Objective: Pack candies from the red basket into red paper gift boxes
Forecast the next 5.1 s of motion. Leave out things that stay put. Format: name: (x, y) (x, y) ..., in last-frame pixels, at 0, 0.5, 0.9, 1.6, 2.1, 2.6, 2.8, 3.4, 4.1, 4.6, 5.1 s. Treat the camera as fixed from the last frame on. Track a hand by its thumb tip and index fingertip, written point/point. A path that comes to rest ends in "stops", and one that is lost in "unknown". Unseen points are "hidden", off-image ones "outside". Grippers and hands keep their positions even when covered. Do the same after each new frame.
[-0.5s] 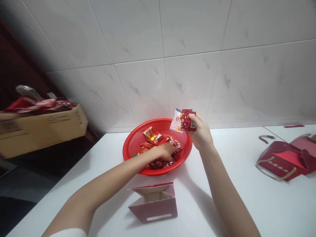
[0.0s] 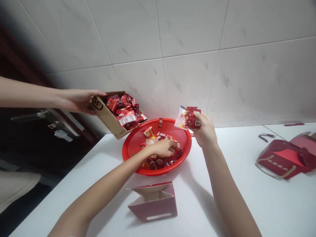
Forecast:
bunch of wrapped candies: (188, 118) (189, 118) (189, 118) (178, 127) (170, 132) (167, 133) (162, 135) (156, 154) (159, 193) (153, 220) (158, 218)
red paper gift box: (154, 202) (154, 202) (154, 202) (154, 202) (154, 202) (154, 202) (154, 202) (157, 203) (159, 213) (156, 228) (161, 225)
right hand: (192, 111)/(191, 112) (194, 111)/(193, 113) (192, 111)/(192, 114) (179, 118)/(178, 120) (169, 124)/(168, 126) (162, 127)/(164, 127) (160, 129)/(165, 129) (154, 153)/(156, 143) (155, 203)/(145, 207) (151, 214)/(141, 226) outside/(165, 191)

